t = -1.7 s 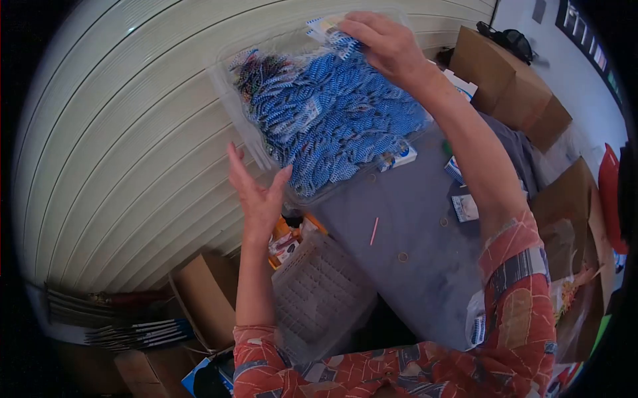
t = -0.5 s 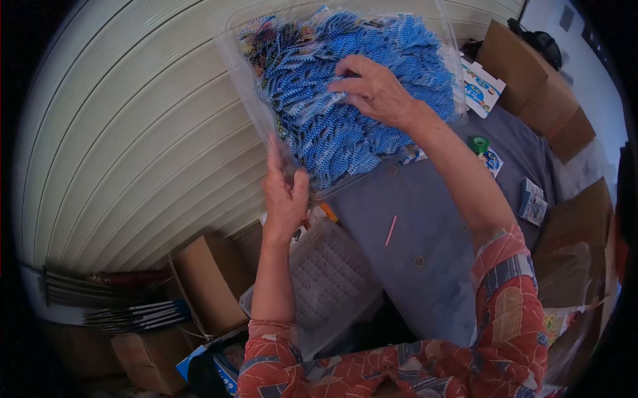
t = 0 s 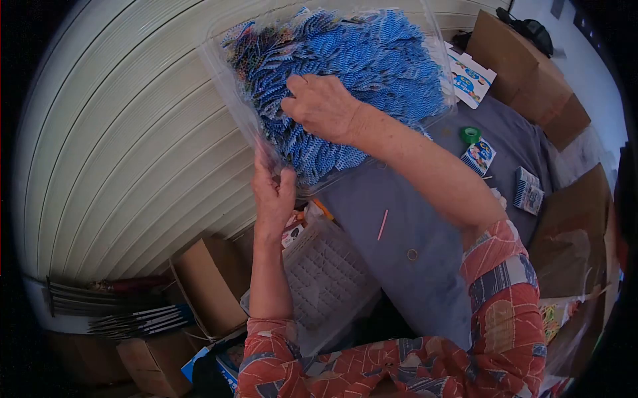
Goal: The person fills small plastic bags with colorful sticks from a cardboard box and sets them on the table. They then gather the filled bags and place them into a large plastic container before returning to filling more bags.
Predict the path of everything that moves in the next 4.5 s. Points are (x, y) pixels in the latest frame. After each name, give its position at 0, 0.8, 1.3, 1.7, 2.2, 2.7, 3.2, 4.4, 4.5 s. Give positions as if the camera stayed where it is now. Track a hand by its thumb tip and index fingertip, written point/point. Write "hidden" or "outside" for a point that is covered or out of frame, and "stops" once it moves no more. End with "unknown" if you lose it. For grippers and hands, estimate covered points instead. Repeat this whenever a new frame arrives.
left hand: (288, 168)/(262, 133) (305, 148)/(292, 114) (312, 97)/(315, 94) (316, 97)/(320, 79) (304, 94)/(317, 82) (397, 282)/(406, 275) (489, 342)/(496, 334) (494, 347)/(498, 341) (495, 346)/(500, 341)
right hand: (301, 111)/(298, 106) (399, 276)/(395, 268) (435, 332)/(427, 325) (352, 185)/(348, 173) (351, 190)/(349, 186) (478, 360)/(485, 349) (504, 377)/(506, 376) (580, 290)/(588, 277) (580, 297)/(589, 283)

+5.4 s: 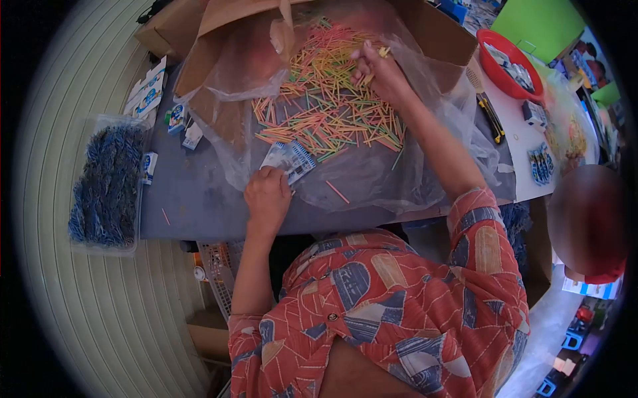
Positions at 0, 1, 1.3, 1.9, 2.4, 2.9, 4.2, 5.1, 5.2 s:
small blue-and-white plastic bag: (284, 160) (288, 156) (222, 198) (221, 201) (221, 201) (221, 201) hidden hidden hidden
small blue-and-white plastic bag: hidden hidden (288, 167) (281, 158) (273, 155) (284, 139) (223, 197) stops
bunch of colorful sticks: (373, 62) (279, 144) hidden hidden hidden hidden hidden hidden hidden
bunch of colorful sticks: hidden hidden hidden hidden (352, 39) (292, 108) hidden hidden hidden
left hand: (282, 177)/(281, 174) (293, 163)/(289, 148) (221, 202)/(217, 190) (287, 181)/(283, 168) (272, 171)/(271, 165) (282, 153)/(278, 146) (267, 177)/(259, 166) (281, 171)/(279, 162) (282, 173)/(281, 162)
right hand: (366, 42)/(351, 57) (268, 133)/(261, 143) (365, 64)/(361, 56) (366, 37)/(364, 27) (331, 38)/(331, 45) (297, 71)/(269, 100) (368, 37)/(367, 32) (354, 37)/(350, 26) (358, 47)/(351, 43)

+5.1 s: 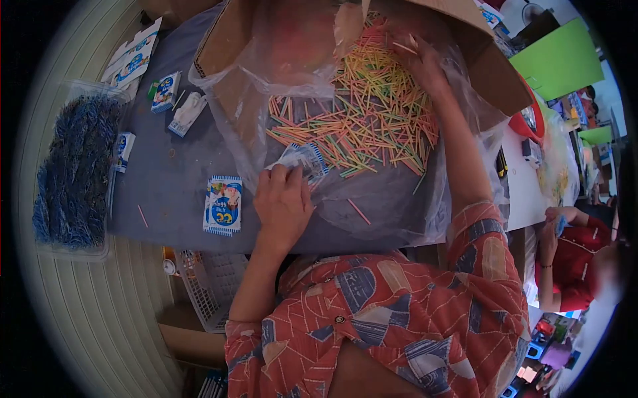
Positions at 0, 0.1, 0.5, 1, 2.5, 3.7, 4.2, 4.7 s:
small blue-and-white plastic bag: (297, 164) (292, 165) (298, 166) (306, 154) (299, 161) (215, 202) stops
bunch of colorful sticks: (406, 46) (415, 56) (396, 66) (392, 104) (339, 135) hidden hidden hidden
bunch of colorful sticks: hidden hidden hidden hidden hidden hidden (389, 90) (372, 114)
left hand: (303, 183)/(302, 173) (302, 184)/(303, 172) (300, 187)/(300, 178) (302, 169)/(296, 164) (316, 177)/(311, 165) (308, 192)/(303, 172) (305, 188)/(302, 179) (288, 191)/(289, 181)
right hand: (401, 46)/(398, 32) (404, 58)/(397, 51) (396, 56)/(396, 53) (399, 75)/(365, 96) (313, 152)/(284, 150) (411, 21)/(405, 23) (388, 78)/(380, 71) (363, 83)/(347, 88)

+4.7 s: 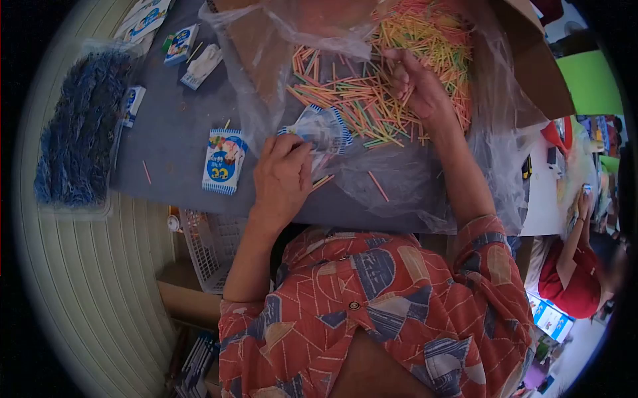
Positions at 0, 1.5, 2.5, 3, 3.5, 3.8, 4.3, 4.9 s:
small blue-and-white plastic bag: (311, 134) (356, 115) (324, 147) (322, 154) (363, 133) (367, 138) (250, 157) (235, 165)
few colorful sticks: hidden hidden hidden (384, 71) (397, 96) (391, 116) hidden hidden
left hand: (306, 156)/(308, 144) (356, 137)/(352, 117) (315, 165)/(313, 142) (307, 169)/(308, 152) (366, 140)/(359, 126) (368, 146)/(362, 129) (258, 174)/(253, 159) (322, 159)/(318, 145)
right hand: (401, 50)/(383, 53) (408, 68)/(346, 62) (401, 88)/(398, 81) (397, 89)/(389, 69) (399, 103)/(399, 63) (404, 119)/(405, 87) (412, 115)/(406, 86) (396, 103)/(394, 89)

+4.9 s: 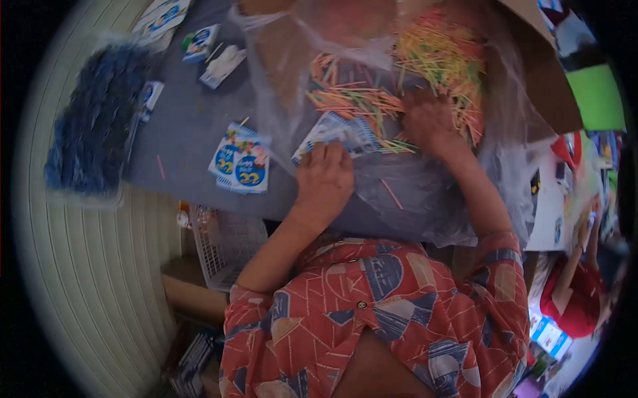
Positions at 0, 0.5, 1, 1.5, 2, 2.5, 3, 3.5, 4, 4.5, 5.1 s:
small blue-and-white plastic bag: (329, 136) (337, 133) (337, 137) (335, 135) (334, 137) (406, 114) (420, 118) (246, 148) (245, 158) stops
small blue-and-white plastic bag: hidden hidden hidden hidden hidden hidden hidden (331, 143) (341, 133) (337, 135) (335, 137)
bunch of colorful sticks: hidden (469, 71) (458, 88) (433, 105) (455, 95) (488, 103) (460, 100) hidden hidden hidden hidden
bunch of colorful sticks: hidden hidden hidden hidden hidden hidden hidden hidden hidden (458, 53) (454, 93)
left hand: (338, 165)/(334, 151) (339, 155)/(342, 146) (334, 154)/(333, 148) (326, 156)/(329, 147) (327, 154)/(326, 145) (395, 134)/(391, 121) (419, 133)/(419, 109) (251, 156)/(248, 138) (348, 158)/(347, 137) (341, 152)/(339, 146) (328, 150)/(330, 143)
right hand: (412, 113)/(410, 100) (453, 76)/(450, 81) (435, 82)/(428, 85) (434, 103)/(432, 90) (430, 86)/(428, 88) (498, 80)/(456, 82) (450, 84)/(408, 82) (456, 66)/(453, 49) (454, 30)/(454, 20) (449, 46)/(448, 54) (443, 79)/(427, 83)

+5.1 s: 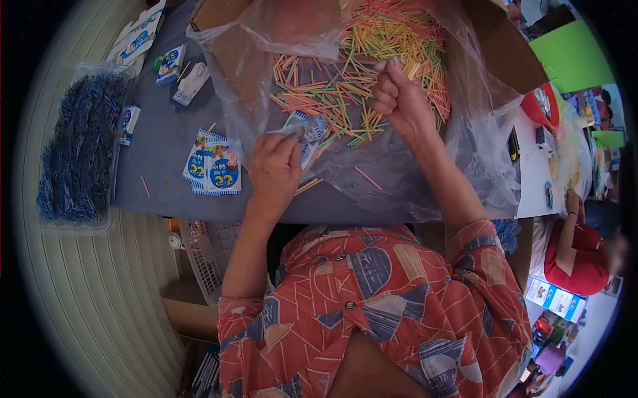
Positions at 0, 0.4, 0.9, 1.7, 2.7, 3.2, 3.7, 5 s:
small blue-and-white plastic bag: (302, 134) (334, 119) (354, 96) (233, 160) stops
small blue-and-white plastic bag: hidden hidden (282, 141) (282, 141) (293, 137) (311, 134) (330, 118) (235, 165)
small blue-and-white plastic bag: hidden hidden hidden hidden hidden (283, 119) (283, 119) (307, 123)
bunch of colorful sticks: (408, 72) (375, 81) hidden hidden hidden hidden hidden hidden
bunch of colorful sticks: hidden hidden hidden hidden (424, 44) (350, 99) (328, 108) hidden
left hand: (295, 147)/(295, 139) (336, 130)/(330, 119) (353, 114)/(349, 98) (307, 148)/(304, 127) (291, 162)/(294, 146) (312, 144)/(306, 139) (333, 134)/(329, 123) (302, 148)/(298, 136)
right hand: (395, 60)/(380, 67) (370, 51)/(339, 61) (377, 55)/(342, 52) (407, 15)/(407, 10) (404, 34)/(398, 38) (345, 66)/(308, 94) (346, 77)/(307, 79) (409, 27)/(403, 27)

